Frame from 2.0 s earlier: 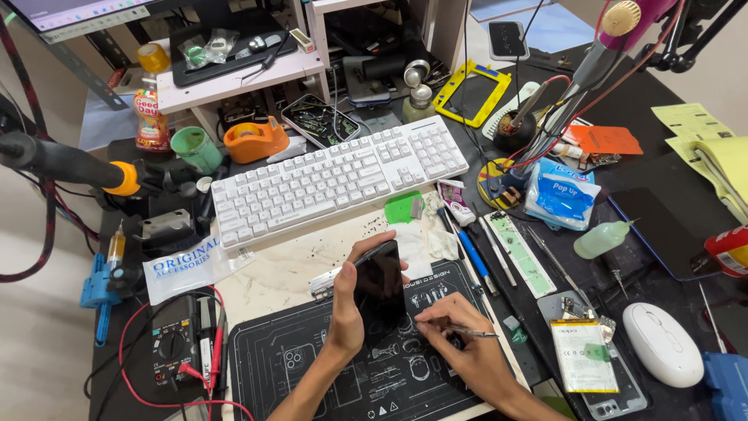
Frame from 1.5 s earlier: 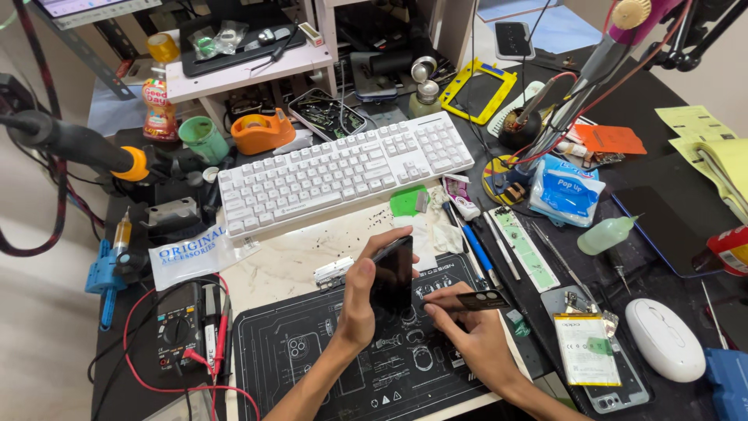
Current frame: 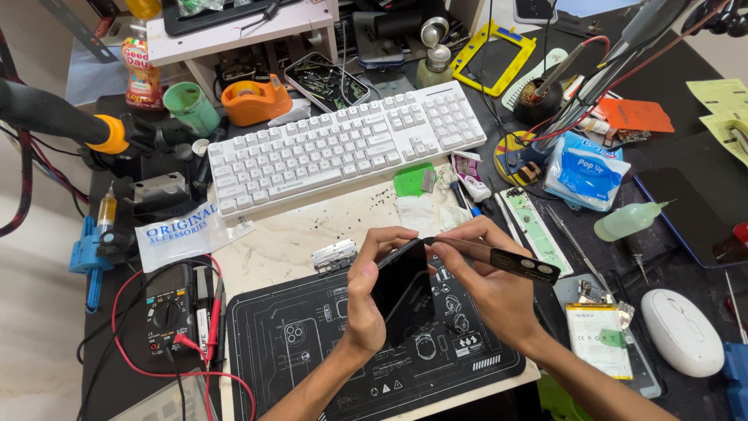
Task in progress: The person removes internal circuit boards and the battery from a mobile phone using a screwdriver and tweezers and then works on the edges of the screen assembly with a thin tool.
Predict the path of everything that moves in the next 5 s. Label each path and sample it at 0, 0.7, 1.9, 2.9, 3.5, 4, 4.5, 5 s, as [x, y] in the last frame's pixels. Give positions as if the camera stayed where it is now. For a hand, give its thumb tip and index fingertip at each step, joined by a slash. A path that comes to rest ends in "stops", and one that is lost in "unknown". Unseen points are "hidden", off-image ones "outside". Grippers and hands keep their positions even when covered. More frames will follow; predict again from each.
black phone screen assembly: [404, 290] [414, 286] [413, 284] [402, 283] [404, 288] [416, 312] [415, 315] [419, 296]
thin metal pry tool with black handle: [497, 258] [498, 279] [500, 274] [478, 290] [507, 260] [530, 264] [521, 275] [520, 276]
left hand: [374, 264]/[413, 236] [396, 283]/[424, 245] [394, 271]/[424, 248] [374, 255]/[415, 239] [376, 255]/[415, 239] [443, 277]/[443, 267] [440, 276]/[442, 274] [405, 249]/[433, 237]
right hand: [442, 251]/[445, 240] [438, 261]/[440, 249] [437, 264]/[436, 255] [429, 287]/[431, 284] [455, 269]/[445, 252] [466, 273]/[471, 264] [456, 286]/[458, 274] [459, 268]/[460, 257]

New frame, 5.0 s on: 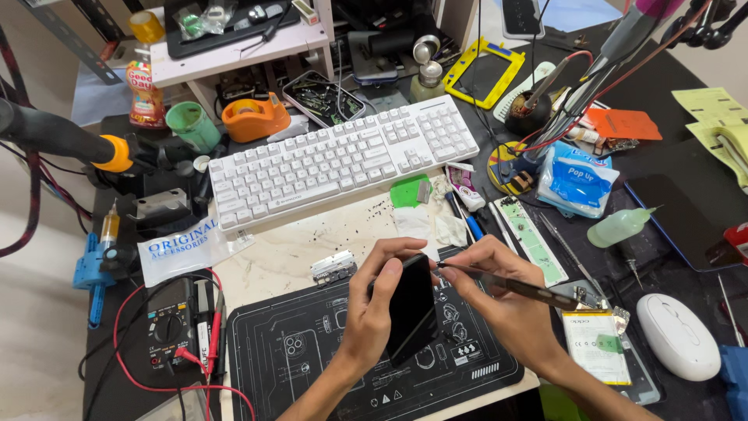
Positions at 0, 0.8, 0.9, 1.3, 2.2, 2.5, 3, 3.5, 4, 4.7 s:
black phone screen assembly: [411, 306] [419, 304] [418, 301] [413, 296] [409, 299] [408, 297] [398, 298] [399, 295] [404, 300] [419, 302]
thin metal pry tool with black handle: [510, 284] [508, 289] [505, 289] [498, 289] [491, 296] [485, 306] [474, 305] [468, 306] [462, 295] [502, 294]
left hand: [396, 261]/[423, 248] [401, 272]/[431, 263] [402, 273]/[429, 261] [403, 277]/[422, 264] [396, 270]/[418, 261] [396, 271]/[418, 260] [381, 261]/[406, 254] [382, 257]/[409, 249] [385, 260]/[412, 253] [408, 281]/[424, 265]
right hand: [451, 278]/[451, 267] [447, 278]/[448, 267] [447, 279]/[448, 266] [437, 277]/[436, 265] [432, 276]/[430, 269] [430, 278]/[430, 271] [427, 292]/[423, 288] [427, 313]/[430, 310] [438, 315]/[435, 306] [440, 286]/[440, 276]

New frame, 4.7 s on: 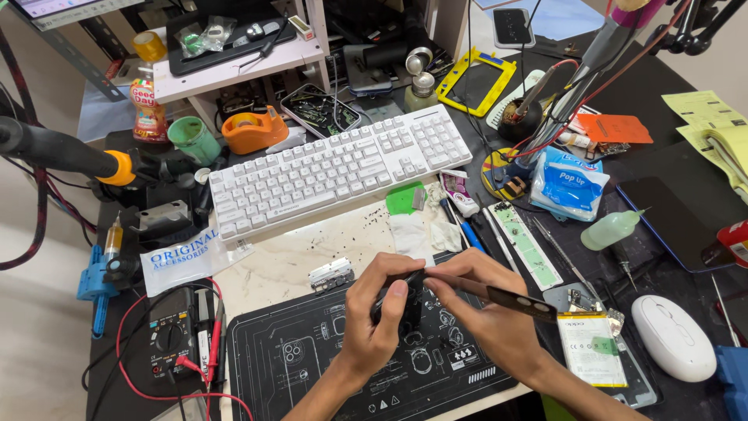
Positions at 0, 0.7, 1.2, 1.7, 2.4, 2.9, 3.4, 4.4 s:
black phone screen assembly: [411, 304] [411, 304] [408, 304] [408, 303] [405, 303] [396, 300] [397, 305] [389, 316]
thin metal pry tool with black handle: [492, 295] [492, 299] [481, 305] [483, 304] [482, 298] [467, 311] [466, 297] [505, 249]
left hand: [401, 284]/[416, 268] [401, 286]/[416, 270] [395, 281]/[411, 267] [392, 279]/[410, 266] [392, 275]/[411, 265] [379, 262]/[402, 255] [384, 267]/[409, 260] [369, 238]/[417, 260]
right hand: [432, 289]/[433, 279] [430, 286]/[435, 276] [423, 286]/[428, 276] [426, 280]/[428, 273] [425, 279]/[424, 274] [420, 304]/[424, 301] [426, 309]/[426, 302] [459, 279]/[449, 275]

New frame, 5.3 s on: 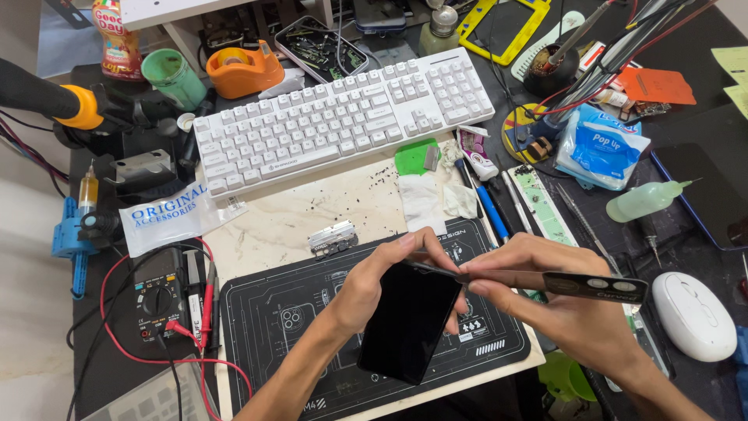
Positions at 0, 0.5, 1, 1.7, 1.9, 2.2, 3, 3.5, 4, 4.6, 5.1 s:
black phone screen assembly: [409, 322] [407, 322] [406, 324] [405, 324] [406, 324] [406, 324] [406, 321] [390, 316] [387, 314] [392, 313] [392, 319]
thin metal pry tool with black handle: [552, 282] [543, 295] [538, 294] [538, 298] [535, 297] [536, 298] [529, 298] [503, 281] [495, 256] stops
left hand: [410, 234]/[448, 274] [410, 232]/[442, 273] [408, 233]/[440, 273] [408, 232]/[440, 274] [408, 233]/[439, 274] [408, 233]/[439, 274] [411, 233]/[441, 272] [398, 219]/[427, 281] [419, 233]/[413, 258] [425, 254]/[408, 251] [434, 260]/[412, 253]
right hand: [483, 292]/[476, 271] [473, 292]/[471, 268] [471, 291]/[466, 269] [473, 293]/[463, 271] [470, 291]/[463, 269] [472, 292]/[462, 269] [461, 285]/[458, 266] [452, 285]/[450, 275] [447, 273]/[454, 266] stops

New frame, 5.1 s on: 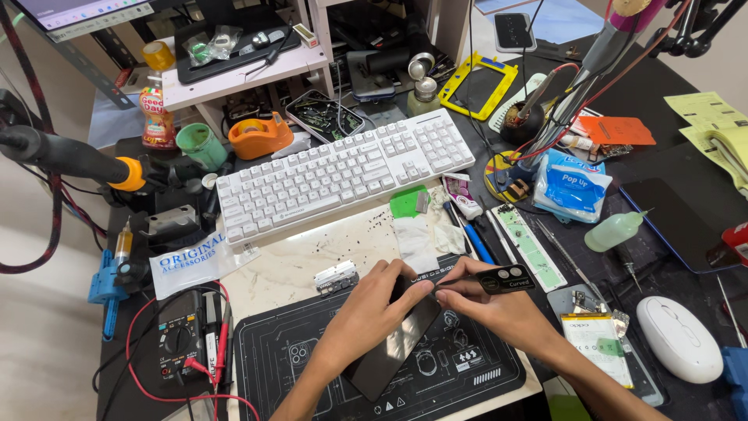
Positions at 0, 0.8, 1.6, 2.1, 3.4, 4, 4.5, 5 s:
black phone screen assembly: [393, 343] [417, 318] [417, 313] [415, 305] stops
thin metal pry tool with black handle: [485, 281] [496, 302] [490, 309] [493, 296] [485, 302] stops
left hand: [428, 286]/[409, 281] [429, 352]/[405, 274] [430, 341]/[407, 274] [431, 326]/[396, 272] stops
right hand: [443, 298]/[447, 294] [452, 304]/[452, 298] [449, 306]/[443, 293] [455, 297]/[447, 289] [449, 306]/[448, 299] [444, 304]/[447, 304] [442, 304]/[442, 303] [444, 308]/[444, 310]

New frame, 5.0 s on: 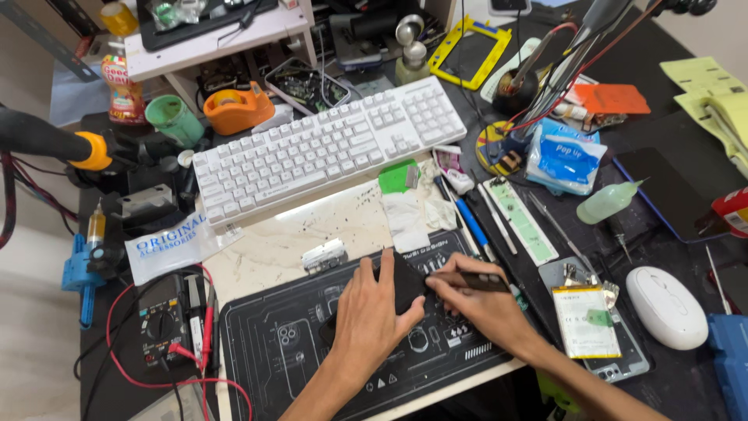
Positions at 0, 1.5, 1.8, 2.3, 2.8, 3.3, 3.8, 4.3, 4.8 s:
black phone screen assembly: [406, 284] [405, 285] [406, 286] [415, 298] stops
thin metal pry tool with black handle: [470, 281] [469, 275] [485, 272] [482, 273] [474, 291] [475, 282] stops
left hand: [421, 303]/[384, 251] [421, 305]/[386, 251] [421, 305]/[386, 250] [428, 325]/[405, 259] [431, 333]/[407, 263] [430, 328]/[406, 266] stops
right hand: [433, 286]/[433, 288] [431, 281]/[430, 281] [443, 272]/[442, 271] [440, 274]/[439, 262] [434, 284]/[430, 270] [437, 285]/[434, 271] [437, 280]/[434, 269] [439, 278]/[437, 273] [435, 282]/[437, 277]

